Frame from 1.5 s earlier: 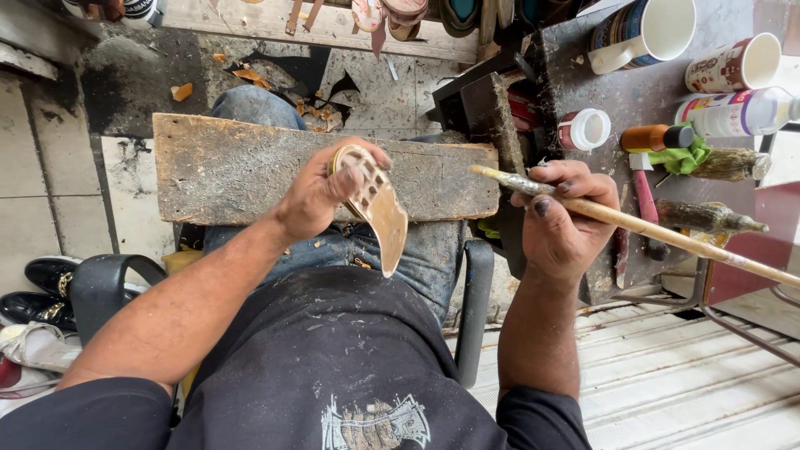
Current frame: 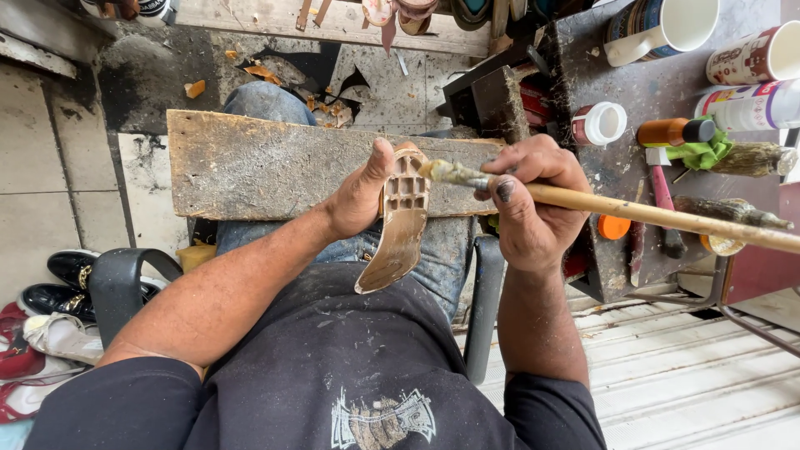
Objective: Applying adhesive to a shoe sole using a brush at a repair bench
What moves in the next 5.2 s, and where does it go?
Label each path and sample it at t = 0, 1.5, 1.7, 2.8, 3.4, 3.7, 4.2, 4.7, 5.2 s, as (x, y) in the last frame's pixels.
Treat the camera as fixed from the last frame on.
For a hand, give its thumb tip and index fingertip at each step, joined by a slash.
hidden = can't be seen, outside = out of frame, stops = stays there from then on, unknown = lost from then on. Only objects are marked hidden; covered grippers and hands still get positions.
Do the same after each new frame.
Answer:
long wooden-handled brush: (619, 209) (603, 186) (603, 164) (597, 166) (586, 204) (585, 213) (589, 203) (615, 167) (597, 165)
left hand: (380, 143)/(423, 173) (377, 131)/(414, 168) (378, 134)/(411, 169) (382, 137)/(425, 169) (375, 144)/(430, 179) (376, 140)/(438, 178) (379, 137)/(438, 177) (376, 153)/(440, 182) (370, 137)/(426, 183)
right hand: (504, 180)/(519, 186) (461, 196)/(496, 192) (470, 177)/(502, 176) (462, 149)/(494, 155) (435, 177)/(465, 182) (435, 190)/(467, 195) (437, 200)/(468, 200) (475, 131)/(504, 137) (470, 152)/(507, 158)

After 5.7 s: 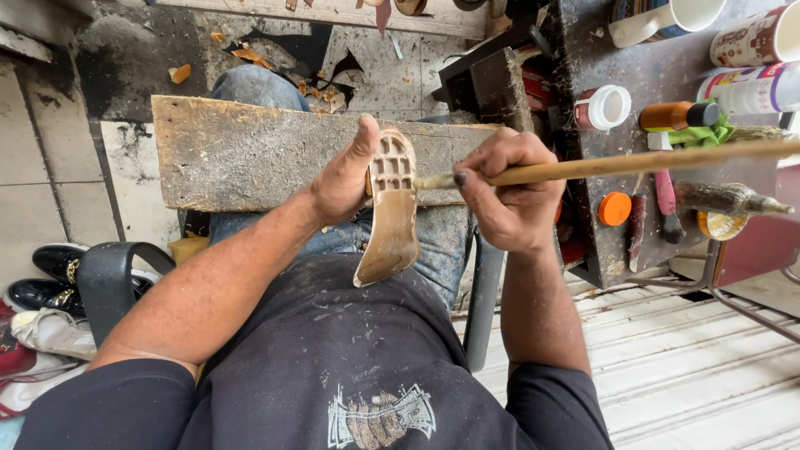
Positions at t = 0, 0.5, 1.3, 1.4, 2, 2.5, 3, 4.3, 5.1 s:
long wooden-handled brush: (610, 165) (594, 186) (590, 198) (592, 207) (603, 198) (577, 294) (611, 191) (467, 101) (482, 81)
tan shoe sole with grid heel: (392, 209) (388, 206) (392, 188) (393, 190) (397, 186) (393, 189) (358, 143) (344, 133) (361, 119)
left hand: (358, 119)/(403, 163) (360, 114)/(407, 154) (358, 139)/(430, 166) (366, 168)/(436, 169) (368, 144)/(436, 162) (387, 146)/(437, 153) (311, 78)/(375, 99) (299, 119)/(351, 95) (311, 106)/(370, 74)
right hand: (458, 169)/(491, 178) (437, 196)/(461, 208) (468, 185)/(496, 193) (467, 189)/(495, 198) (460, 155)/(484, 164) (422, 209)/(435, 215) (501, 194)/(502, 190) (413, 197)/(411, 163) (433, 173)/(422, 146)

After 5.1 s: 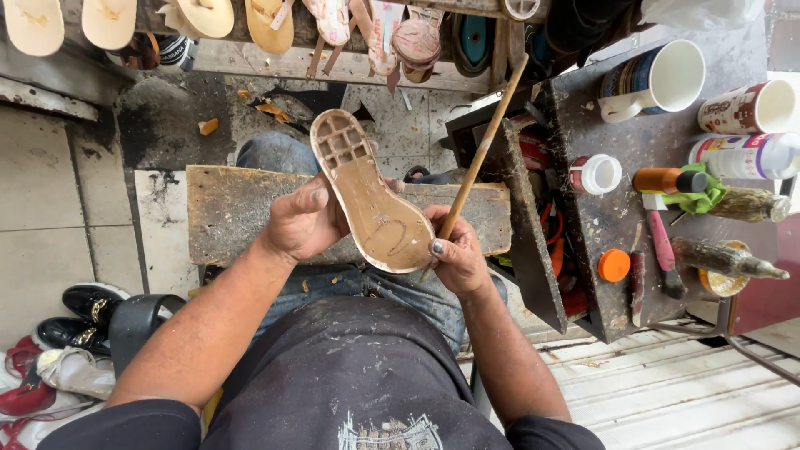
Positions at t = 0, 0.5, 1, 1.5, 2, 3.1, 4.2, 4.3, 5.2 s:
long wooden-handled brush: (478, 160) (446, 183) (480, 165) (477, 161) (473, 166) (477, 164) (472, 166) stops
tan shoe sole with grid heel: (368, 194) (355, 263) (343, 231) (343, 150) outside outside stops
left hand: (322, 198)/(375, 162) (233, 198)/(344, 215) (200, 179)/(317, 194) (237, 147)/(304, 133) outside (268, 140)/(250, 117) (347, 186)/(324, 172) stops
right hand: (432, 241)/(424, 214) (434, 268)/(413, 240) (461, 230)/(439, 203) (465, 223)/(439, 197) (463, 220)/(440, 199) (459, 221)/(439, 199) stops

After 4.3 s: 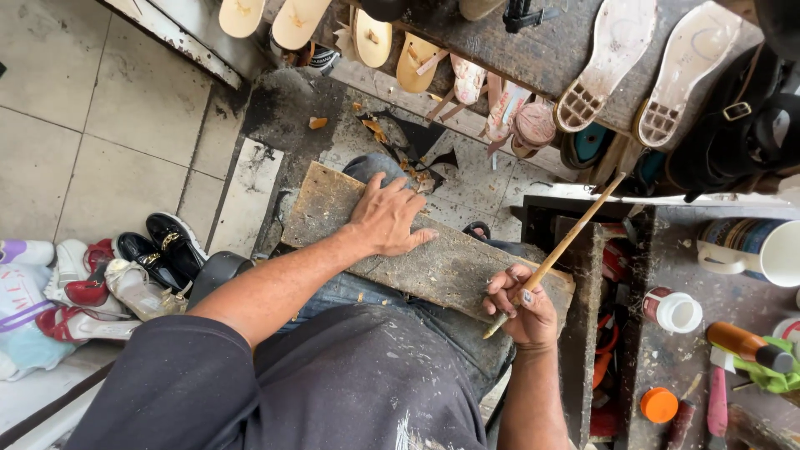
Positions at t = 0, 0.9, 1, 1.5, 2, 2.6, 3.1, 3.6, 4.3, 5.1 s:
long wooden-handled brush: (556, 254) (556, 253) (555, 253) (559, 254) (558, 254) (555, 256) (555, 256) (556, 258) (555, 264) (552, 274)
left hand: (439, 229)/(418, 210) (439, 230)/(418, 209) (440, 230)/(418, 208) (442, 229)/(420, 206) (443, 230)/(421, 206) (440, 230)/(420, 207) (442, 231)/(421, 206) (442, 232)/(421, 207) (436, 232)/(418, 209) (418, 245)/(415, 207)

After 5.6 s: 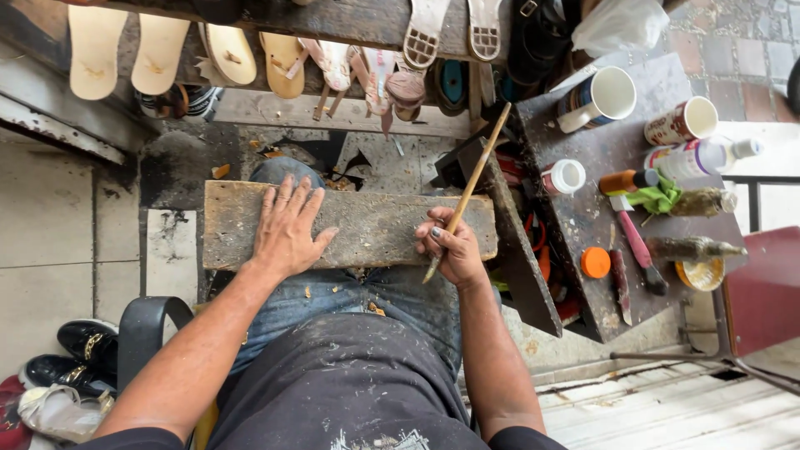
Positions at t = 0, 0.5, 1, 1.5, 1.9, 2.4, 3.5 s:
long wooden-handled brush: (469, 193) (470, 197) (466, 200) (463, 197) (461, 200) (466, 197) (666, 253)
tan shoe sole with grid heel: (484, 18) (484, 18) (484, 18) outside (426, 74) (317, 173) (379, 158)
left hand: (334, 231)/(319, 194) (368, 196)/(366, 173) (496, 69)/(491, 48) (505, 42)/(479, 4) (414, 57)/(418, 65) (328, 193)/(352, 156) (378, 156)/(402, 128)
right hand: (434, 232)/(433, 211) (431, 243)/(432, 221) (430, 245)/(432, 224) (433, 237)/(430, 223) (431, 233)/(430, 219) (434, 224)/(433, 214) (589, 187)/(599, 183)

